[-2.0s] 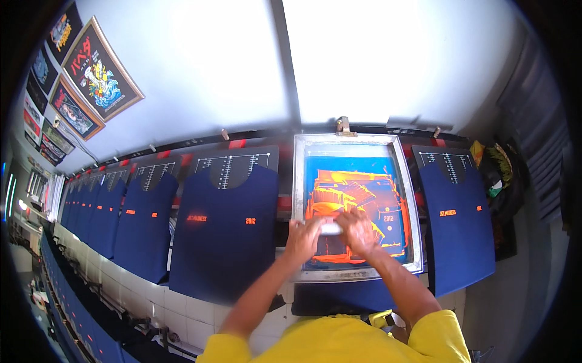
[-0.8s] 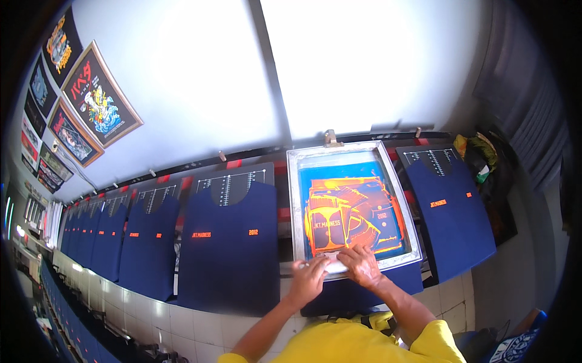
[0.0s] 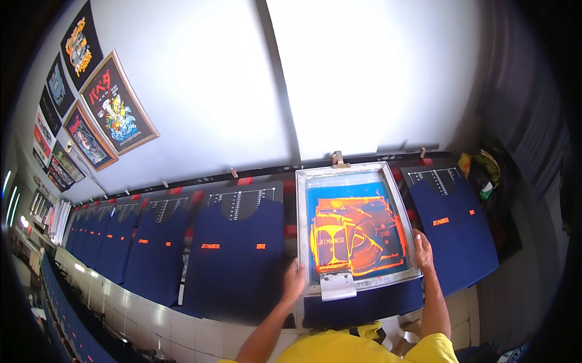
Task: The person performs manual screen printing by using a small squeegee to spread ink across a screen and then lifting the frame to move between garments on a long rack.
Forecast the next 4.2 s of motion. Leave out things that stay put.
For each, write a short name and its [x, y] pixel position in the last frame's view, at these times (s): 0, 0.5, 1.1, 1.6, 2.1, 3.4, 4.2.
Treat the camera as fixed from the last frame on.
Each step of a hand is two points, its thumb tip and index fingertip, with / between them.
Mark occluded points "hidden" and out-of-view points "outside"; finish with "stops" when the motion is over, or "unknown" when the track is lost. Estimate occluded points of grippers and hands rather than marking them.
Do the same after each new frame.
aluminum screen printing frame with blue mesh and orange ink: [355, 228] [351, 224] [272, 242] [232, 236] [236, 233] [231, 236] [238, 233]
small metal-handled squeegee: [337, 285] [343, 287] [255, 305] [212, 285] [215, 285] [207, 284] [217, 240]
left hand: [301, 264]/[300, 259] [306, 258]/[303, 253] [226, 273]/[228, 266] [195, 256]/[197, 253] [196, 256]/[200, 255] [181, 285]/[184, 286] [215, 294]/[221, 303]
right hand: [417, 236]/[415, 230] [436, 235]/[422, 229] [368, 264]/[362, 250] [300, 252]/[306, 243] [300, 252]/[306, 243] [217, 300]/[215, 281] [224, 248]/[221, 239]

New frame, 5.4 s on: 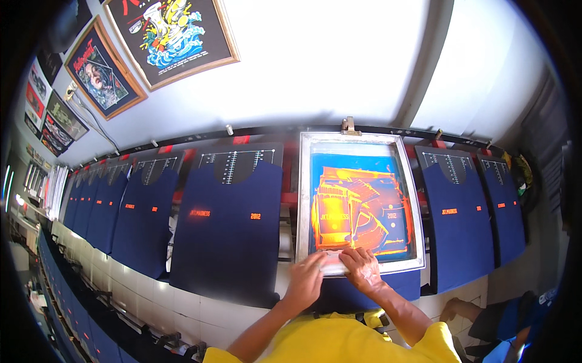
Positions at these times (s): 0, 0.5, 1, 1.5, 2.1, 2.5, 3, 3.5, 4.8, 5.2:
aluminum screen printing frame with blue mesh and orange ink: [358, 201] [358, 201] [358, 201] [358, 201] [358, 201] [358, 201] [359, 204] [360, 200] [224, 202] [225, 200]
small metal-handled squeegee: [334, 262] [334, 231] [332, 206] [334, 250] [334, 253] [333, 264] [331, 265] [338, 264] [202, 252] [203, 254]
left hand: [318, 270]/[322, 257] [320, 233]/[327, 224] [320, 211]/[326, 203] [322, 257]/[329, 246] [323, 261]/[328, 249] [320, 277]/[325, 268] [291, 236]/[287, 229] [306, 234]/[299, 226] [181, 219]/[187, 217] [183, 221]/[189, 220]
right hand: [349, 268]/[343, 256] [348, 233]/[345, 226] [344, 213]/[343, 209] [348, 255]/[344, 245] [348, 258]/[344, 247] [333, 283]/[341, 260] [419, 225]/[424, 216] [436, 222]/[427, 211] [297, 225]/[304, 210] [295, 225]/[304, 211]

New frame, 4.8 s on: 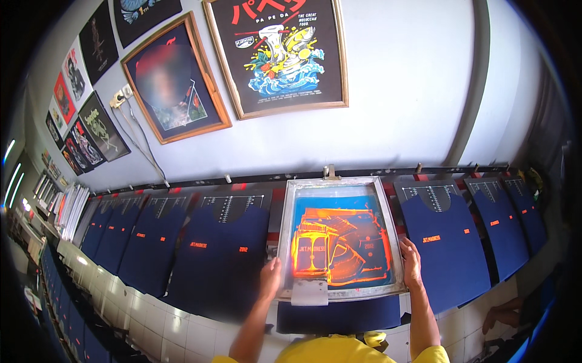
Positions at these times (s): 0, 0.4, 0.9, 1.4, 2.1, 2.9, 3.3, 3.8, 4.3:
small metal-handled squeegee: [309, 291] [310, 293] [311, 294] [314, 293] [315, 224] [314, 287] [313, 244] [312, 288] [310, 274]
left hand: [279, 260]/[277, 259] [279, 262]/[279, 262] [282, 263]/[277, 259] [283, 312]/[286, 314] [314, 303]/[321, 313] [295, 297]/[298, 292] [301, 247]/[305, 240] [302, 295]/[306, 284] [297, 281]/[303, 271]
right hand: [410, 247]/[404, 238] [408, 248]/[403, 239] [394, 254]/[398, 242] [327, 307]/[317, 290] [324, 232]/[323, 225] [326, 295]/[322, 283] [324, 250]/[322, 244] [326, 289]/[322, 282] [324, 279]/[320, 271]

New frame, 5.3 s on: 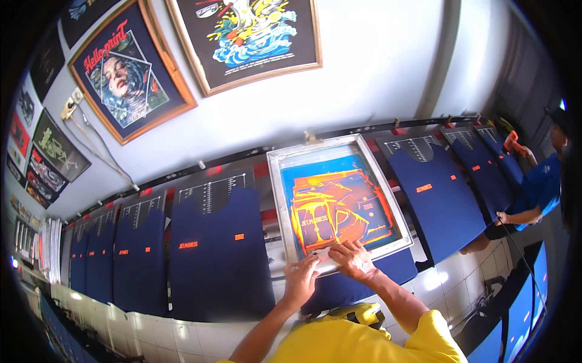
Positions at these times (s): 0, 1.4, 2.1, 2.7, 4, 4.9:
aluminum screen printing frame with blue mesh and orange ink: [336, 202] [335, 202] [221, 232] [210, 231] [207, 233] [197, 230]
small metal-handled squeegee: [325, 260] [331, 266] [219, 292] [205, 281] [194, 284] [198, 223]
left hand: [316, 273]/[318, 260] [284, 242]/[279, 236] [183, 264]/[188, 258] [177, 255]/[181, 252] [166, 289]/[168, 286] [203, 294]/[211, 303]
right hand: [337, 267]/[332, 253] [416, 208]/[403, 202] [321, 247]/[311, 235] [289, 236]/[286, 228] [206, 296]/[201, 278] [205, 230]/[204, 223]

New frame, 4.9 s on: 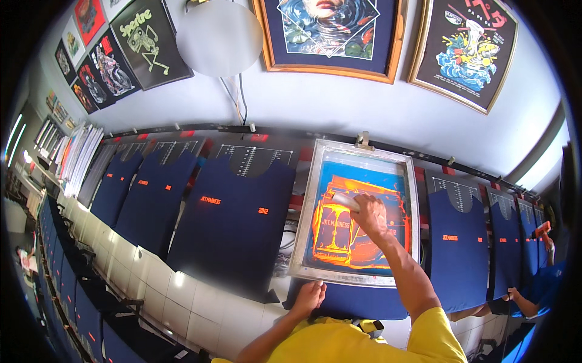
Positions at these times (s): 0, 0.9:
small metal-handled squeegee: [347, 201] [332, 251]
right hand: [353, 211]/[356, 204] [341, 264]/[341, 250]

